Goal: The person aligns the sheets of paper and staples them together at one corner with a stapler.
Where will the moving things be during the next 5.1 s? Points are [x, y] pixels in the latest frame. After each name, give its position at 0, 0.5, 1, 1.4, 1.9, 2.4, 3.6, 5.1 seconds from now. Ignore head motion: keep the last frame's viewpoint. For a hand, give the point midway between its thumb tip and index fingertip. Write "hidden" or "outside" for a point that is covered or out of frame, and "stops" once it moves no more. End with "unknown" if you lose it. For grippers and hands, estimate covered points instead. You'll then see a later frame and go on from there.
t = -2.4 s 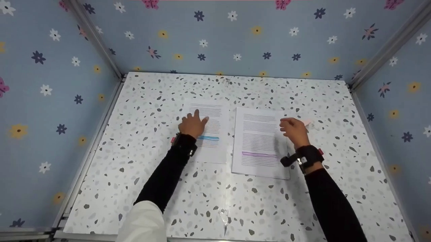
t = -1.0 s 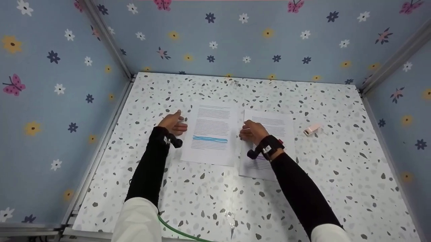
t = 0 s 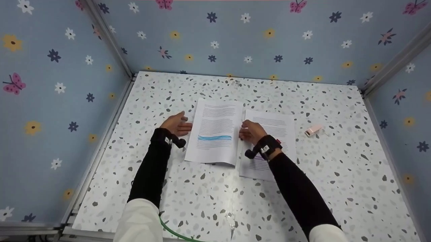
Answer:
printed paper with blue highlight: [216, 131] [215, 130] [214, 132] [214, 133] [214, 132] [217, 126] [256, 127] [272, 142]
left hand: [181, 113] [186, 112] [196, 122] [195, 123] [194, 123] [198, 116] [233, 117] [242, 133]
right hand: [237, 123] [235, 121] [230, 125] [231, 126] [231, 126] [232, 120] [272, 123] [291, 134]

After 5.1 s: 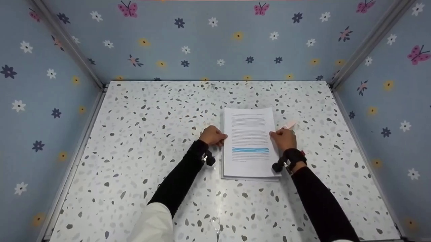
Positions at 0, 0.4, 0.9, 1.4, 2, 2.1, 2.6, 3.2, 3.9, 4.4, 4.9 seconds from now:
left hand: [221, 136] [220, 139] [218, 139] [218, 139] [218, 139] [218, 139] [210, 125] [214, 125] [219, 129] [227, 128] [229, 128]

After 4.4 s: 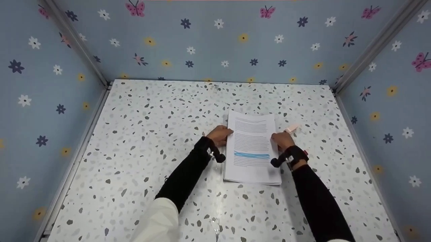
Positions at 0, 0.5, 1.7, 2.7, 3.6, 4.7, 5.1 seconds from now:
printed paper with blue highlight: [252, 147] [251, 147] [236, 133] [235, 138] [233, 141] [231, 145] [232, 146]
left hand: [229, 129] [232, 129] [215, 106] [215, 107] [213, 103] stops
right hand: [269, 137] [268, 136] [248, 119] [248, 109] stops

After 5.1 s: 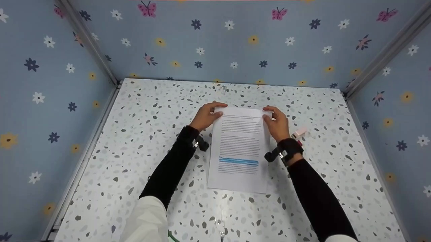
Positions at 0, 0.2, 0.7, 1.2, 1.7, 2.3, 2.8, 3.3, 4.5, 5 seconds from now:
printed paper with blue highlight: [239, 149] [239, 150] [238, 149] [239, 150] [238, 150] [238, 154] [237, 154] [237, 155] [238, 157] [239, 158]
left hand: [219, 107] [219, 108] [218, 109] [215, 110] [212, 117] [212, 122] [212, 123] [212, 122] [215, 117] [213, 121]
right hand: [259, 110] [258, 111] [258, 112] [258, 113] [258, 114] [255, 126] [256, 127] [258, 127] [257, 132] [258, 132]

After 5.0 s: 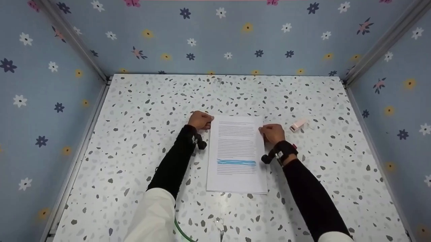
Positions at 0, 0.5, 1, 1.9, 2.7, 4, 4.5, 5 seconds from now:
small pink stapler: [298, 125] [298, 125] [298, 125] [299, 122] [287, 121] [274, 134] [269, 134] [265, 132]
right hand: [255, 126] [257, 126] [260, 123] [295, 117] [283, 119] [267, 131] [261, 131] [258, 130]

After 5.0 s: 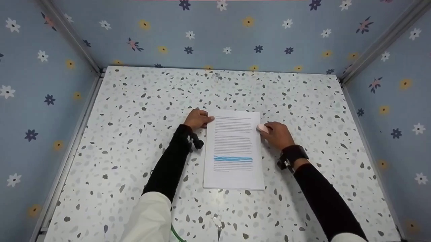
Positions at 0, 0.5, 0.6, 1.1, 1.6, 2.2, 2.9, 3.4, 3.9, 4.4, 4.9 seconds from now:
small pink stapler: [263, 129] [262, 129] [262, 128] [262, 118] [261, 119] [259, 118] stops
right hand: [256, 127] [254, 126] [254, 125] [256, 115] [256, 119] [253, 113] [253, 115] [253, 115] [253, 115] [255, 116] [256, 117]

